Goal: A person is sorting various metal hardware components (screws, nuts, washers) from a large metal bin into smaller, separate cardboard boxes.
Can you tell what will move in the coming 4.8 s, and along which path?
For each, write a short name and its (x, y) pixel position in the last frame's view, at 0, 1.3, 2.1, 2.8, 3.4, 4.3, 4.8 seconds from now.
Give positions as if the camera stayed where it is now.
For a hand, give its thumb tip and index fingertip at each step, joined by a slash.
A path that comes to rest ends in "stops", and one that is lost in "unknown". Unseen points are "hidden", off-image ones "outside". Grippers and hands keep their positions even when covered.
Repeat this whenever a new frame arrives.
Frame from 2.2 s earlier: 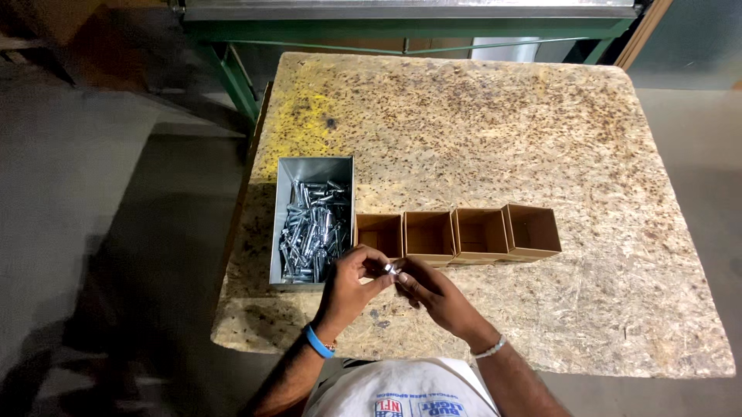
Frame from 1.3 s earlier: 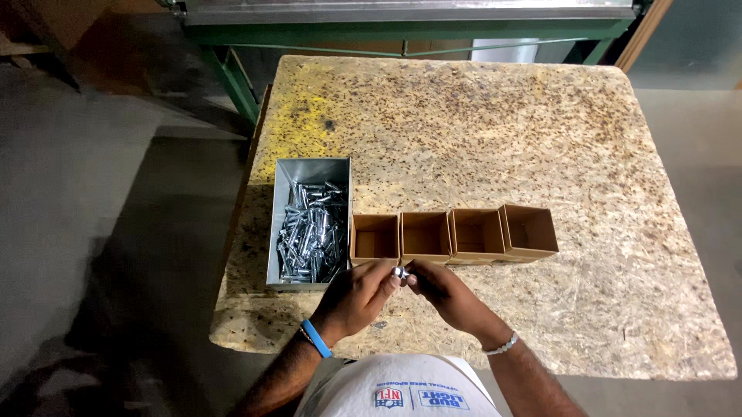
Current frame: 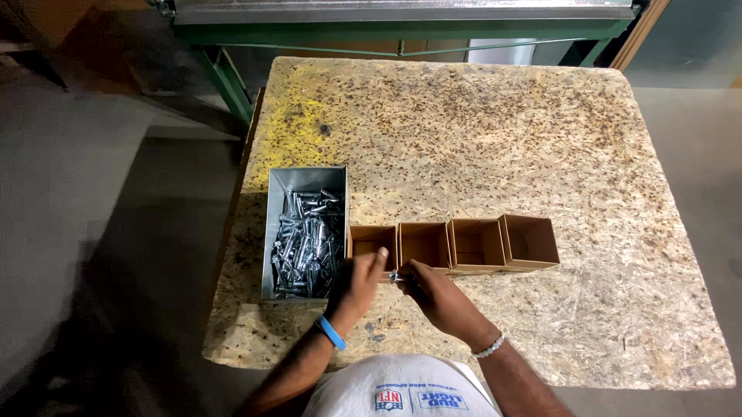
steel anchor bolt: (403, 279) (438, 284) (502, 274) (514, 233) hidden hidden hidden
steel sleeve tube: hidden (436, 282) (449, 254) (480, 246) stops
flat steel washer: (393, 278) hidden hidden (429, 251) (429, 251) hidden hidden
left hand: (386, 254)/(376, 280) (429, 277)/(432, 273) (453, 261)/(451, 251) (398, 262)/(400, 273) (342, 269)/(349, 280) (312, 247)/(307, 241) (321, 264)/(320, 258)
right hand: (400, 285)/(398, 282) (432, 286)/(425, 282) (505, 294)/(504, 279) (518, 238)/(518, 237) (513, 237)/(509, 236) (429, 294)/(426, 283) (402, 300)/(403, 281)

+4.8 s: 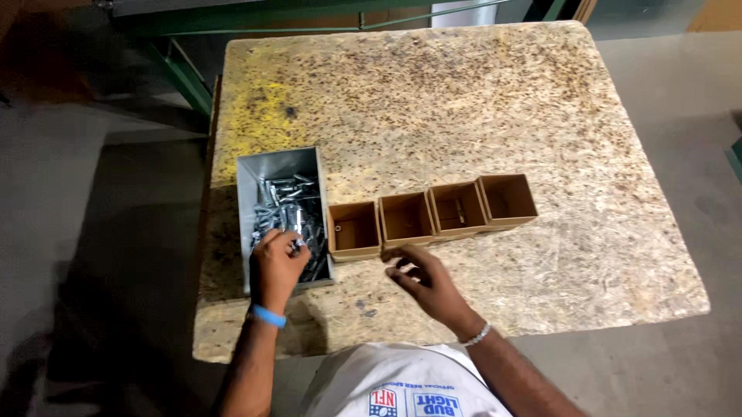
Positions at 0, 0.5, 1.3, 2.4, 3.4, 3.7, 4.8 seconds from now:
steel anchor bolt: (294, 246) (416, 276) (397, 274) (397, 260) (400, 257) (416, 240) (418, 255)
left hand: (302, 249)/(301, 243) (409, 268)/(407, 271) (393, 271)/(390, 275) (385, 236)/(373, 274) (385, 241)/(382, 257) (364, 228)/(354, 242) (416, 239)/(407, 234)
right hand: (387, 272)/(385, 253) (413, 283)/(400, 286) (399, 278)/(391, 286) (394, 266)/(390, 262) (397, 262)/(394, 257) (413, 246)/(411, 238) (416, 262)/(414, 264)

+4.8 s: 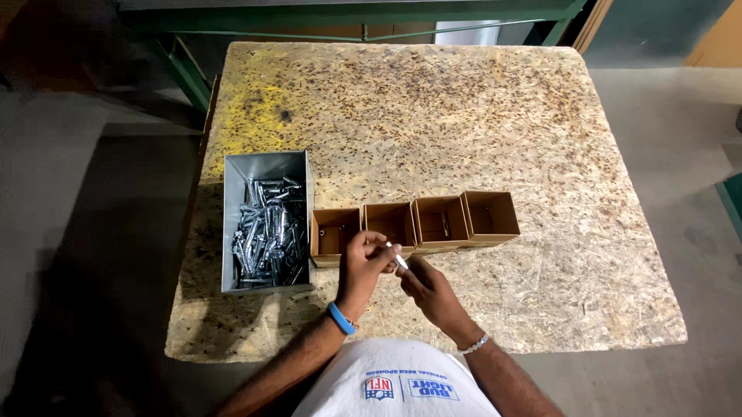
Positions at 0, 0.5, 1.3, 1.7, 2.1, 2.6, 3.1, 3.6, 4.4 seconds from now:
steel anchor bolt: (401, 263) (487, 248) (468, 212) hidden hidden hidden hidden hidden hidden
steel sleeve tube: (397, 256) (438, 217) hidden hidden hidden hidden hidden hidden hidden
left hand: (399, 247)/(392, 242) (443, 220)/(439, 206) (436, 225)/(437, 223) (287, 224)/(292, 222) (288, 233)/(279, 228) (279, 239)/(277, 242) (359, 278)/(352, 269) (363, 283)/(362, 282) (358, 255)/(353, 273)
right hand: (399, 270)/(397, 272) (485, 255)/(477, 253) (466, 215)/(466, 212) (491, 216)/(491, 214) (437, 272)/(429, 254) (409, 275)/(405, 267) (373, 263)/(361, 267) (379, 286)/(370, 287) (370, 279)/(368, 259)

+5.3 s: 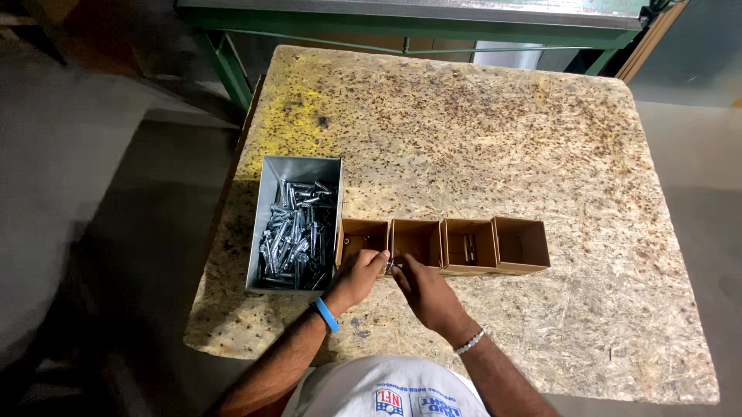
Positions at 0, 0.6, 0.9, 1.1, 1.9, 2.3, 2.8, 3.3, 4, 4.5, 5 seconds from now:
steel anchor bolt: (397, 268) (415, 256) (431, 249) (438, 251) (460, 285) (530, 272) (498, 236) hidden hidden hidden hidden
steel anchor bolt: hidden hidden hidden hidden hidden hidden hidden hidden (311, 233) (373, 300) (401, 308)
flat steel washer: hidden (409, 253) (424, 245) (417, 235) hidden hidden hidden hidden hidden hidden hidden
left hand: (387, 252)/(381, 275) (372, 247)/(363, 249) (354, 250)/(355, 239) (354, 251)/(353, 241) (453, 265)/(452, 269) (483, 239)/(476, 238) (475, 240)/(471, 247) (312, 224)/(313, 224) (315, 236)/(311, 227) (368, 300)/(374, 287) (394, 296)/(383, 305)
right hand: (395, 277)/(397, 265) (417, 272)/(419, 262) (428, 258)/(429, 253) (430, 253)/(438, 250) (447, 303)/(456, 285) (526, 280)/(528, 272) (502, 236)/(501, 233) (501, 245)/(503, 239) (402, 303)/(395, 297) (371, 320)/(364, 304) (393, 318)/(393, 316)

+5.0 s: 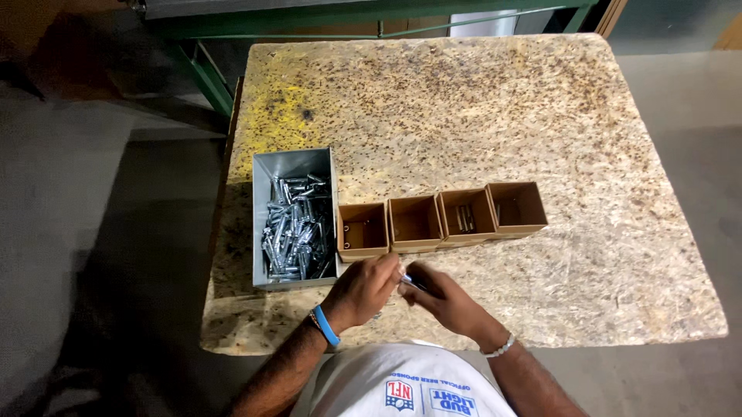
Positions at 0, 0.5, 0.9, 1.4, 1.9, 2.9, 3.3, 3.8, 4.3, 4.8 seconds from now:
steel anchor bolt: (409, 280) (414, 272) (419, 272) (414, 259) (429, 239) (442, 242) (451, 251) (514, 231) (507, 205) hidden
left hand: (401, 270)/(392, 280) (408, 257)/(401, 275) (409, 256)/(404, 273) (407, 241)/(400, 262) (372, 228)/(361, 233) (410, 235)/(409, 234) (442, 242)/(443, 243) (472, 218)/(468, 223) (460, 216)/(450, 221) (442, 219)/(444, 222)
right hand: (403, 292)/(403, 290) (414, 282)/(413, 280) (413, 285)/(417, 274) (413, 266)/(413, 264) (432, 248)/(427, 238) (436, 249)/(436, 246) (442, 257)/(446, 239) (516, 242)/(517, 235) (506, 206)/(504, 199) (478, 213)/(469, 212)

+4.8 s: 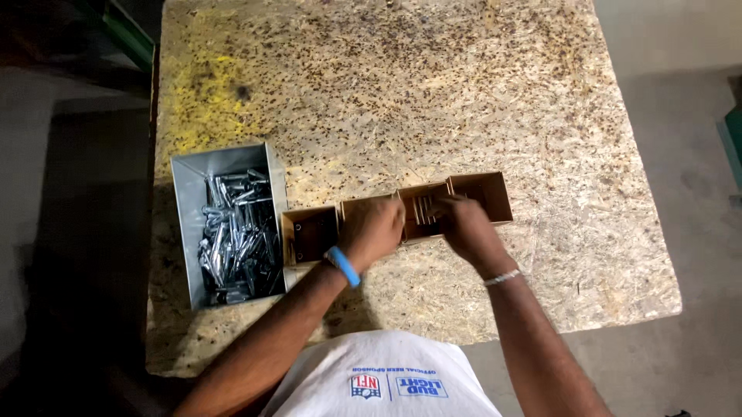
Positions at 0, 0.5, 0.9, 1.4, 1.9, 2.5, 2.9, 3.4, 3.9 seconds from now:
steel anchor bolt: hidden hidden hidden hidden (275, 268) (354, 289) (350, 287) (335, 283) (343, 267)
left hand: (401, 222)/(404, 223) (410, 270)/(411, 268) (369, 249)/(371, 255) (268, 239)/(268, 226) (285, 267)/(283, 260) (342, 293)/(353, 283) (340, 288)/(339, 288) (326, 276)/(318, 280) (335, 254)/(326, 270)
right hand: (441, 212)/(431, 210) (422, 222)/(424, 230) (430, 215)/(430, 219) (420, 260)/(401, 267) (379, 292)/(365, 273) (362, 280)/(364, 302) (348, 285)/(355, 303) (332, 298)/(330, 279) (343, 273)/(337, 265)

